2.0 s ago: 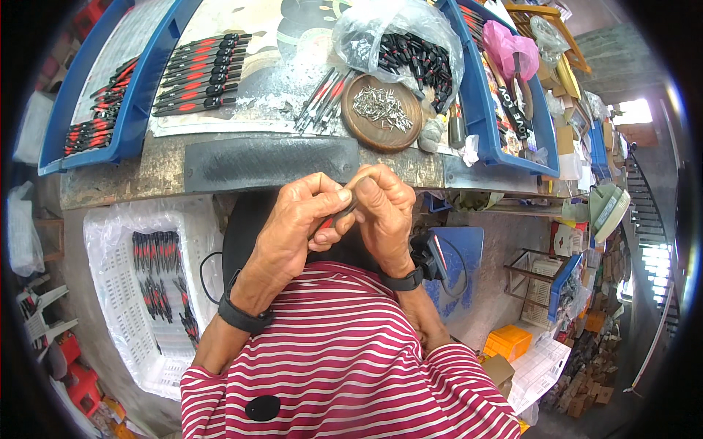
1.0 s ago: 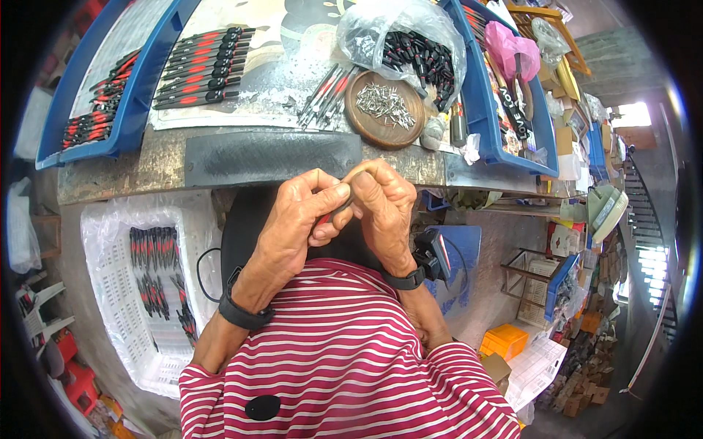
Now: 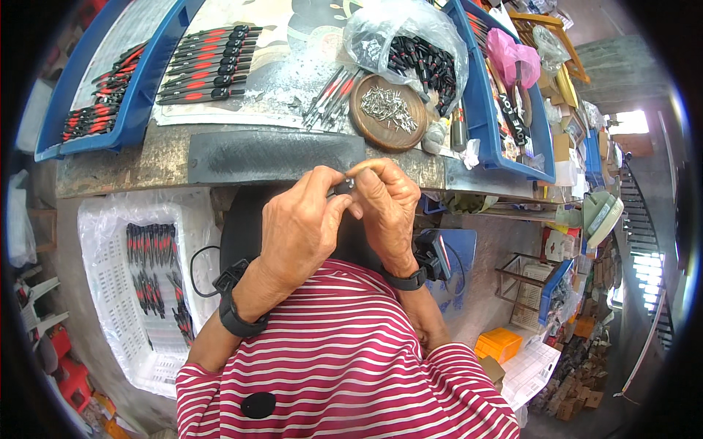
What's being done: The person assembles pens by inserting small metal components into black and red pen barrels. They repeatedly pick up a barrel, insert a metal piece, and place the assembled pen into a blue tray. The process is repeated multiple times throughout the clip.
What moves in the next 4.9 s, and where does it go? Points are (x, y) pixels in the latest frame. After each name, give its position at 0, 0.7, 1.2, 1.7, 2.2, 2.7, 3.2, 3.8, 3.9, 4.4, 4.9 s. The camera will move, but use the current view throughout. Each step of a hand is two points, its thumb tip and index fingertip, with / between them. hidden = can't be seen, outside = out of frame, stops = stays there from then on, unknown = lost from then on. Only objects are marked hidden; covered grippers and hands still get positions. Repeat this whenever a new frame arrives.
black and red pen-like compass: (322, 199) (320, 189) (318, 193) (320, 195) (308, 184) (227, 132) (208, 104) (206, 112) (204, 111) (206, 95) (207, 83)
left hand: (343, 199)/(335, 181) (345, 185)/(342, 174) (342, 197)/(339, 182) (351, 199)/(341, 193) (336, 191)/(332, 186) (254, 132)/(257, 115) (228, 115)/(231, 102) (214, 118)/(206, 105) (213, 117)/(204, 106) (210, 100)/(206, 86) (198, 99)/(198, 83)
right hand: (365, 170)/(351, 175) (367, 164)/(352, 168) (361, 181)/(350, 180) (361, 183)/(356, 187) (350, 168)/(349, 171) (282, 118)/(273, 104) (253, 110)/(248, 103) (260, 116)/(247, 103) (261, 118)/(245, 104) (250, 120)/(240, 109) (316, 126)/(311, 104)

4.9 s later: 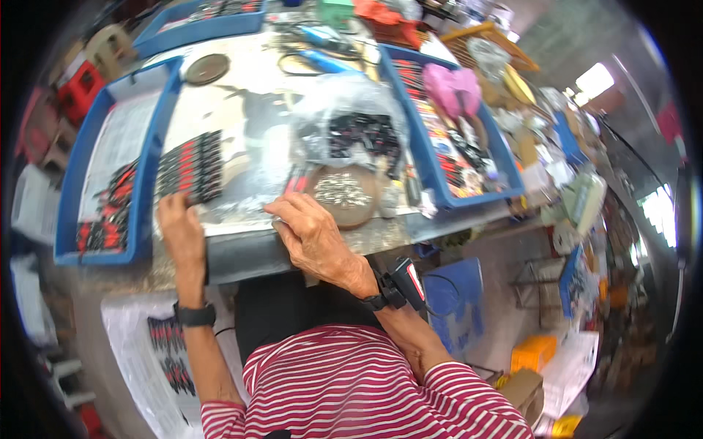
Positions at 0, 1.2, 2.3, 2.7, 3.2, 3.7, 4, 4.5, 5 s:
black and red compass leg: hidden hidden (460, 155) (473, 137) (374, 215) (339, 222) (320, 229) (318, 267) (309, 260)
black and red compass leg with metal tip: hidden (292, 201) hidden hidden (301, 198) (305, 233) (292, 241) (298, 267) (298, 262)
left hand: (188, 211)/(185, 197) (275, 215)/(276, 208) (287, 177)/(282, 172) (291, 186)/(283, 174) (325, 215)/(320, 195) (310, 235)/(303, 229) (300, 241)/(302, 237) (298, 248)/(297, 238) (290, 233)/(291, 231)
right hand: (282, 225)/(273, 210) (456, 161)/(446, 155) (452, 164)/(456, 158) (471, 145)/(473, 143) (363, 221)/(365, 218) (328, 224)/(331, 225) (315, 229)/(318, 223) (312, 258)/(307, 229) (303, 258)/(300, 218)

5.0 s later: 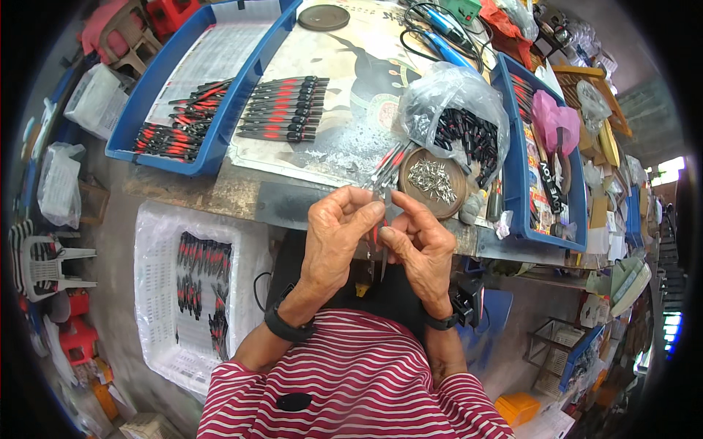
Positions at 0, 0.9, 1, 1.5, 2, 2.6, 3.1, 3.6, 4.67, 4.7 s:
black and red compass leg: (386, 236) (380, 239) (382, 239) (379, 244) (382, 247) (393, 238) (382, 230) (378, 229) (361, 217) (361, 217)
black and red compass leg with metal tip: (375, 234) (374, 237) (377, 238) (374, 242) (377, 245) (390, 235) (380, 227) (376, 226) (359, 215) (360, 215)
black plastic compass head cap: hidden hidden hidden hidden hidden hidden hidden (444, 126) (411, 200) (412, 200)
left hand: (378, 203)/(378, 201) (381, 204)/(379, 204) (383, 203)/(381, 204) (385, 206)/(380, 207) (398, 215)/(393, 216) (412, 222)/(408, 222) (404, 221)/(400, 210) (401, 225)/(397, 214) (386, 214)/(387, 199) (387, 214)/(387, 200)
right hand: (380, 231)/(391, 191) (376, 230)/(386, 192) (376, 231)/(386, 193) (378, 233)/(389, 198) (405, 212)/(398, 197) (414, 214)/(407, 206) (442, 185)/(434, 184) (446, 135)/(450, 129) (427, 204)/(424, 194) (427, 204)/(425, 195)

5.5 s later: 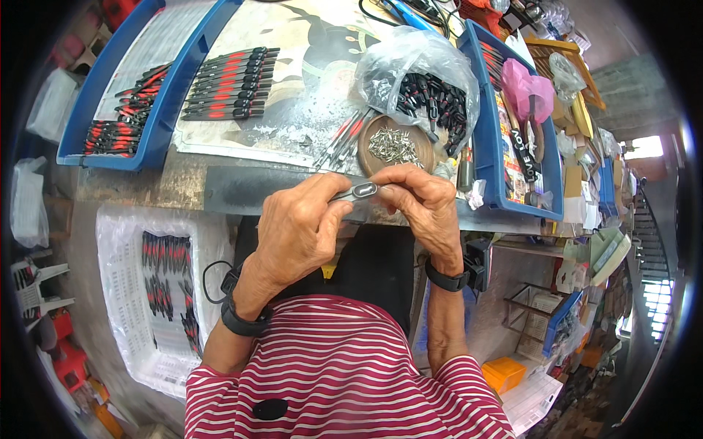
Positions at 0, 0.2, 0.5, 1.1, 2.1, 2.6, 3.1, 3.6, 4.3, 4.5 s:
black and red compass leg: (315, 206) (315, 212) (312, 219) (308, 236) (303, 230) (312, 221) (320, 225) (329, 214) stops
black and red compass leg with metal tip: (313, 204) (313, 210) (310, 217) (306, 234) (301, 228) (310, 218) (318, 223) (327, 212) stops
black plastic compass head cap: (365, 190) (361, 199) (358, 208) (358, 233) (347, 226) (352, 206) (354, 205) (357, 193) stops
small silver screw: hidden hidden hidden hidden hidden hidden hidden (399, 158) (368, 187) (365, 188)
left hand: (344, 204)/(346, 190) (348, 209)/(350, 193) (345, 218)/(346, 202) (346, 242)/(345, 227) (336, 232)/(340, 219) (341, 217)/(343, 201) (345, 218)/(345, 203) (345, 207)/(348, 191) stops
right hand: (382, 190)/(373, 182) (379, 196)/(370, 187) (363, 217)/(363, 196) (363, 241)/(367, 226) (353, 235)/(354, 215) (403, 164)/(404, 160) (396, 163)/(401, 165) (399, 163)/(403, 163) (369, 190)/(372, 186) (366, 194)/(370, 189)

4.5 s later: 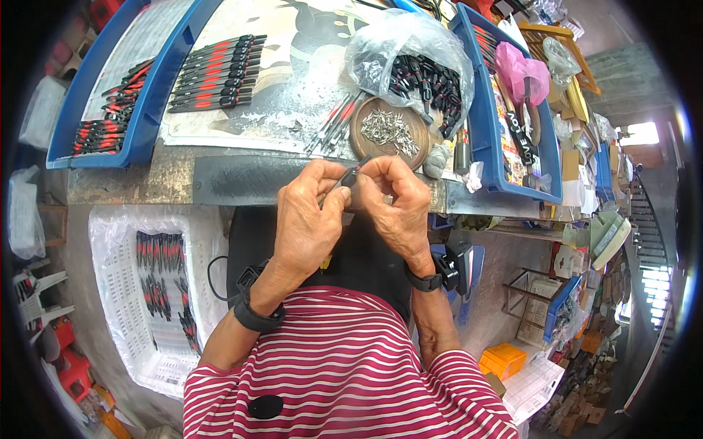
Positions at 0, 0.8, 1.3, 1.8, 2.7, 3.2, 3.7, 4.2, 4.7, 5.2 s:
black and red compass leg: (323, 203) (326, 212) (325, 212) (317, 227) (321, 215) (323, 222) (329, 227) (329, 216) (321, 214) (315, 214)
black and red compass leg with metal tip: (321, 201) (324, 210) (322, 210) (315, 224) (319, 213) (320, 219) (327, 225) (327, 213) (319, 212) (313, 212)
black plastic compass head cap: (350, 177) (355, 186) (353, 194) (352, 202) (354, 198) (351, 201) (351, 207) (362, 199) (353, 196) (344, 191)
small silver screw: (358, 172) (359, 189) (359, 193) (355, 200) (354, 196) (351, 201) (353, 206) hidden hidden hidden
left hand: (341, 191)/(343, 179) (343, 196)/(350, 183) (343, 206)/(347, 188) (354, 212)/(347, 199) (352, 199)/(350, 197) (346, 197)/(345, 201) (347, 197)/(346, 205) (351, 196)/(350, 202) (340, 201)/(341, 203) (334, 201)/(336, 196)
right hand: (360, 178)/(364, 173) (359, 188)/(365, 163) (371, 181)/(360, 179) (369, 190)/(362, 190) (368, 186)/(358, 183) (361, 191)/(352, 189) (362, 195)/(354, 194) (399, 175)/(387, 174) (403, 154)/(403, 150) (403, 155)/(404, 154)

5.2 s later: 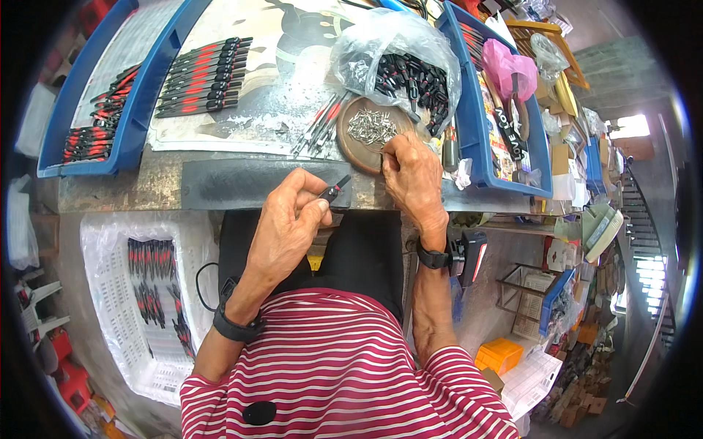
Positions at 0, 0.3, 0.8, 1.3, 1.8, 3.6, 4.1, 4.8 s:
black and red compass leg: (304, 216) (306, 213) (313, 213) (313, 213) (310, 218) (321, 239) (318, 241) (326, 240)
black and red compass leg with metal tip: (302, 214) (304, 211) (311, 210) (311, 211) (308, 215) (318, 238) (314, 240) (323, 239)
black plastic compass head cap: (332, 192) (333, 186) (337, 184) (336, 187) (333, 192) (339, 215) (337, 215) (345, 214)
small silver fastener: (383, 153) (384, 152) (349, 186) (344, 187) (337, 191) hidden hidden hidden
left hand: (322, 203)/(325, 197) (328, 196)/(329, 185) (331, 196)/(331, 184) (329, 198)/(330, 186) (327, 205)/(328, 195) (331, 210)/(328, 216) (333, 212)/(329, 214) (340, 211)/(335, 214)
right hand: (391, 154)/(392, 154) (389, 152)/(394, 150) (352, 187)/(352, 187) (349, 189)/(356, 189) (348, 187)/(349, 185) (348, 196)/(338, 202) (349, 198)/(336, 206) (355, 197)/(346, 206)

